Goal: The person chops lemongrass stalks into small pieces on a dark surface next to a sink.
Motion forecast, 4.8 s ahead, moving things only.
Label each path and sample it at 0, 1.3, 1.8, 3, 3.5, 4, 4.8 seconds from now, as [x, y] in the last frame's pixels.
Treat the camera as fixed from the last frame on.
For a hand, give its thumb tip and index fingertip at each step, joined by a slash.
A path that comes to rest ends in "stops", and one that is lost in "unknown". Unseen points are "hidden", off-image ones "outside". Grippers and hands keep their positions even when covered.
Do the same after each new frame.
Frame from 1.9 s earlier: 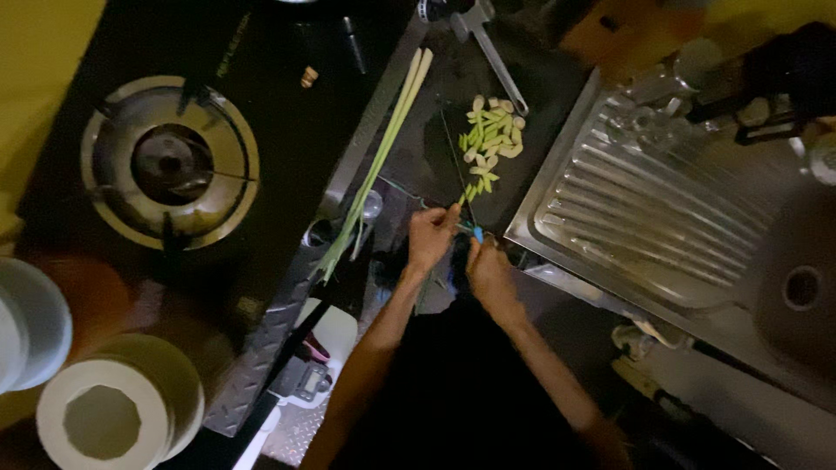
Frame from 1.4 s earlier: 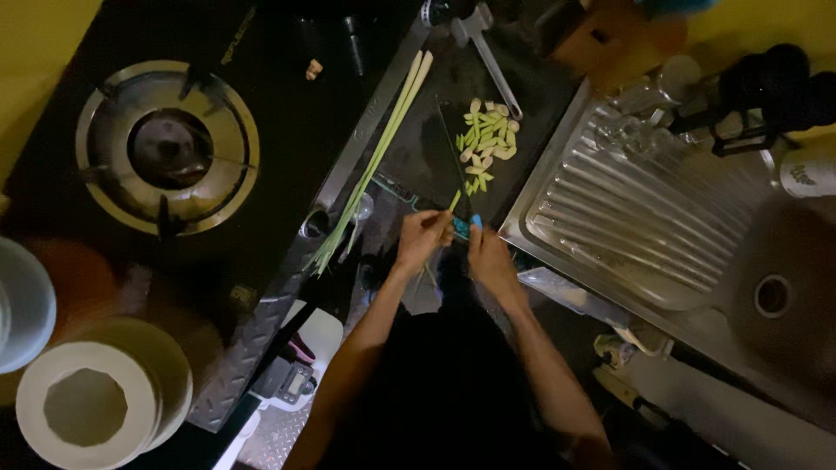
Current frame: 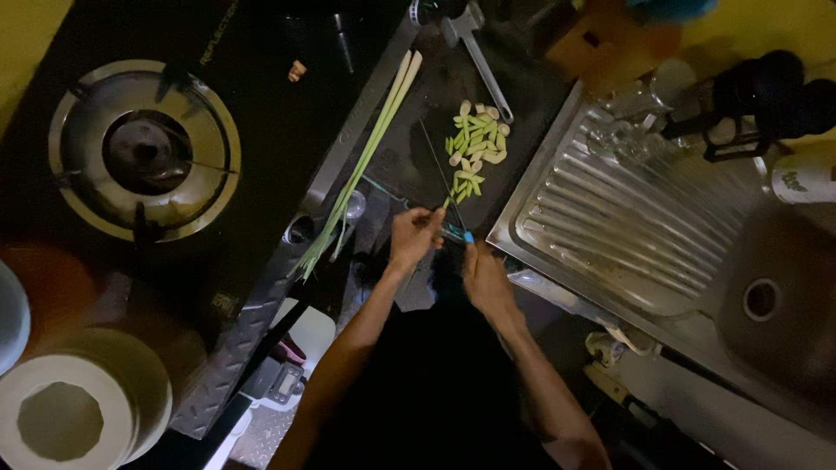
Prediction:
long knife with blue handle: [451, 195] [452, 197] [450, 194] [530, 233] [582, 224] [652, 212] [607, 209]
pile of chopped lemongrass pieces: [477, 144] [477, 144] [477, 144] [477, 144] [477, 144] [496, 122] [486, 127]
left hand: [441, 212]/[440, 224] [444, 210]/[442, 223] [446, 209]/[448, 218] [338, 269]/[342, 259] [355, 253]/[351, 246] [529, 186]/[513, 122] [410, 111]/[403, 95]
right hand: [472, 244]/[472, 255] [472, 246]/[475, 244] [468, 247]/[474, 247] [530, 292]/[522, 310] [562, 293]/[550, 310] [619, 273]/[596, 286] [589, 267]/[570, 279]

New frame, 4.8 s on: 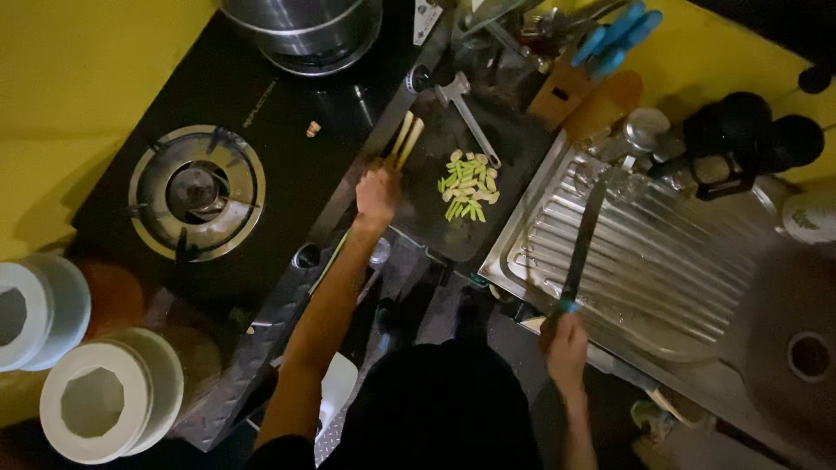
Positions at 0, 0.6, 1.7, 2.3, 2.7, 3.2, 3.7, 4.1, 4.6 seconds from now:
long knife with blue handle: [580, 255] [480, 234] [425, 231] [430, 234] [431, 232] [433, 229] [435, 216] [426, 223] [439, 250]
lemongrass stalk: [370, 209] [389, 244] [390, 274] [393, 271] [391, 268] [395, 264] [392, 268] [401, 266] [400, 268]
left hand: [397, 174]/[392, 161] [393, 226]/[397, 212] [407, 249]/[404, 253] [410, 245]/[405, 251] [407, 242]/[405, 246] [404, 246]/[405, 249] [404, 251]/[405, 248] [415, 242]/[416, 244] [411, 243]/[414, 244]
right hand: [566, 313]/[551, 326] [484, 289]/[483, 287] [440, 277]/[448, 284] [442, 279]/[453, 289] [441, 276]/[451, 275] [443, 276]/[450, 281] [444, 264]/[449, 275] [443, 270]/[451, 279] [442, 287]/[448, 287]

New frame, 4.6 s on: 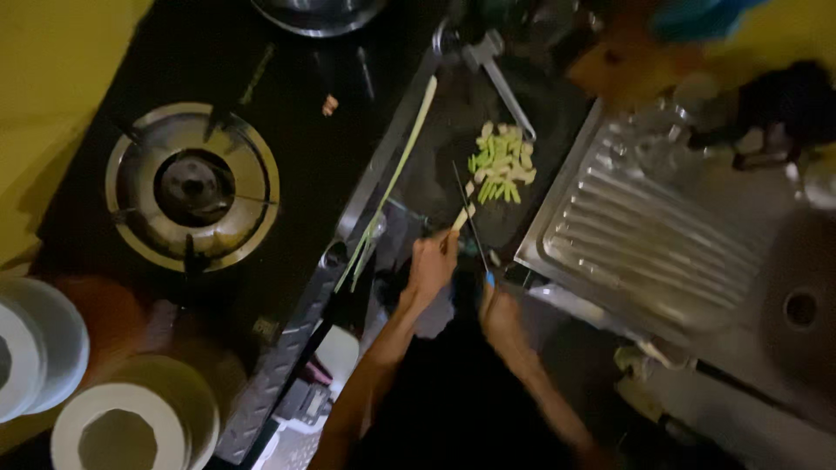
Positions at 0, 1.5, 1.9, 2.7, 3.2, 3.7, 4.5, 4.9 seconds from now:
long knife with blue handle: [475, 235] [467, 192] [457, 188] [466, 196] [461, 188] [473, 195] [463, 201] [463, 195]
lemongrass stalk: [436, 256] [429, 246] [435, 244] [438, 236] [433, 235] [435, 243] [437, 240] [430, 238]
right hand: [482, 275]/[485, 273] [483, 244]/[481, 257] [475, 243]/[478, 248] [474, 249]/[480, 262] [469, 236]/[472, 251] [485, 245]/[486, 256] [474, 248]/[477, 250] [476, 254]/[479, 265]

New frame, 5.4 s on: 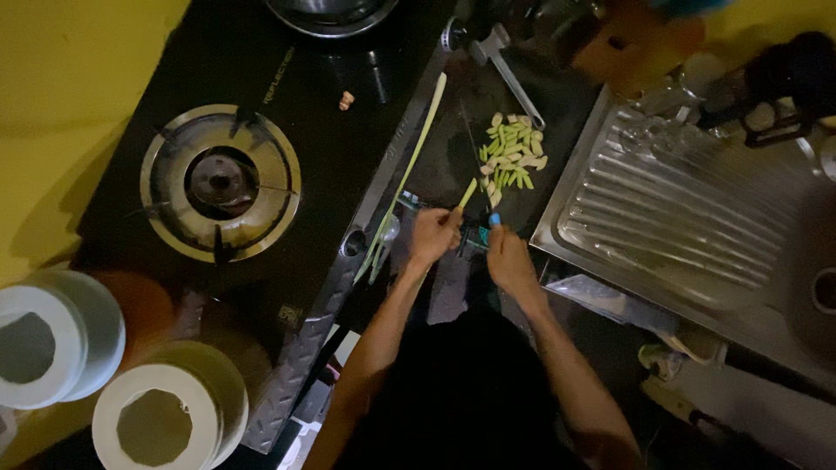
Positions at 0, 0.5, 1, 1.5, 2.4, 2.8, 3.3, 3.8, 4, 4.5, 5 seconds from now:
long knife with blue handle: [482, 175] [474, 176] [478, 201] [471, 184] [476, 175] [468, 192] [479, 185] [473, 185] [472, 182] [479, 184] [468, 191]
left hand: [461, 209]/[460, 228] [462, 207]/[457, 222] [448, 200]/[448, 212] [459, 207]/[459, 227] [453, 209]/[449, 230] [457, 204]/[449, 223] [449, 211]/[453, 215] [462, 202]/[458, 227] stops
right hand: [496, 224]/[492, 238] [484, 224]/[484, 237] [490, 237]/[491, 247] [486, 233]/[487, 241] [483, 227]/[481, 240] [476, 239]/[478, 249] [491, 235]/[495, 246] [489, 235]/[491, 244] [480, 234]/[481, 248] [489, 231]/[485, 244] [487, 241]/[491, 250]

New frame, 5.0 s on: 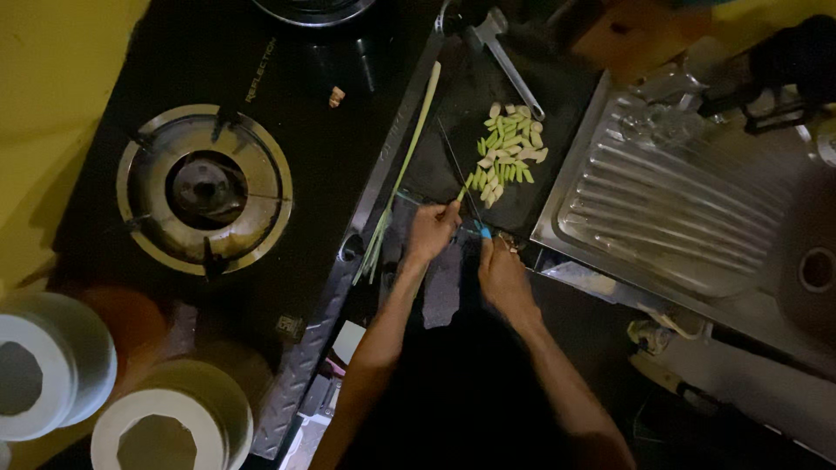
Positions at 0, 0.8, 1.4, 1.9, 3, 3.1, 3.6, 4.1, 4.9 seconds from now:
long knife with blue handle: [466, 189] [474, 208] [468, 184] [468, 195] [472, 206] [472, 188] [456, 191] [470, 213] [463, 192]
left hand: [458, 204]/[456, 226] [455, 212]/[458, 226] [458, 200]/[457, 224] [454, 199]/[454, 220] [455, 200]/[457, 217] [449, 200]/[455, 206] [450, 202]/[451, 219] stops
right hand: [487, 240]/[490, 248] [490, 259]/[492, 265] [487, 232]/[488, 237] [484, 247]/[487, 259] [492, 254]/[497, 247] [490, 239]/[497, 236] [476, 235]/[480, 241] [485, 262]/[489, 273] [487, 239]/[493, 244]

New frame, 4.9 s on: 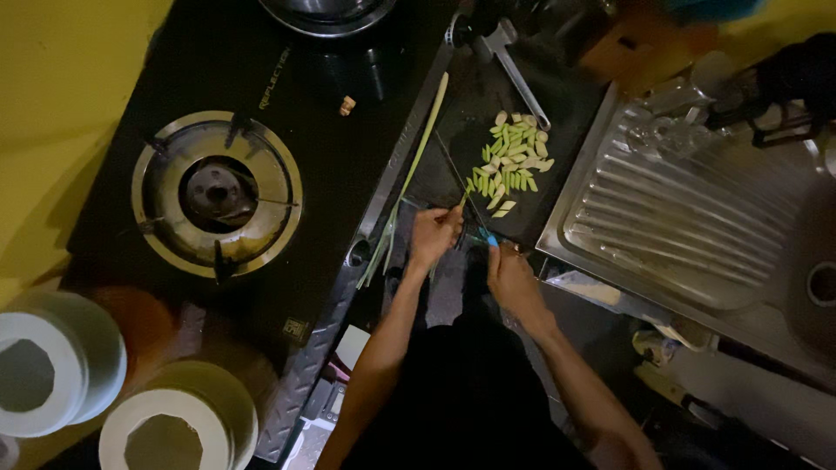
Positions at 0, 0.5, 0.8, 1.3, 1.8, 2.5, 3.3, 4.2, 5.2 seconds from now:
long knife with blue handle: [470, 201] [465, 194] [474, 208] [579, 213] [671, 243] [778, 204] [647, 202] [641, 168] [638, 91]
lemongrass stalk: [452, 219] [450, 224] [443, 228] [379, 299] hidden hidden hidden hidden hidden
lemongrass stalk: [408, 179] [408, 179] [408, 179] [408, 179] [408, 179] [408, 179] [417, 178] [429, 207] [428, 208]
pile of chopped lemongrass pieces: [512, 157] [512, 157] [512, 157] [512, 157] [512, 157] [532, 147] [547, 150] stops
left hand: [460, 208]/[461, 224] [458, 210]/[458, 230] [451, 217]/[455, 227] [389, 289]/[389, 286] [429, 274]/[426, 271] [583, 174]/[561, 123] [461, 136]/[465, 103] [470, 174]/[447, 154] [476, 180]/[451, 154]
right hand: [494, 248]/[499, 253] [481, 241]/[483, 248] [493, 257]/[499, 261] [577, 292]/[569, 302] [653, 313]/[638, 334] [755, 286]/[707, 288] [654, 267]/[636, 278] [614, 222]/[615, 224] [602, 161]/[605, 161]

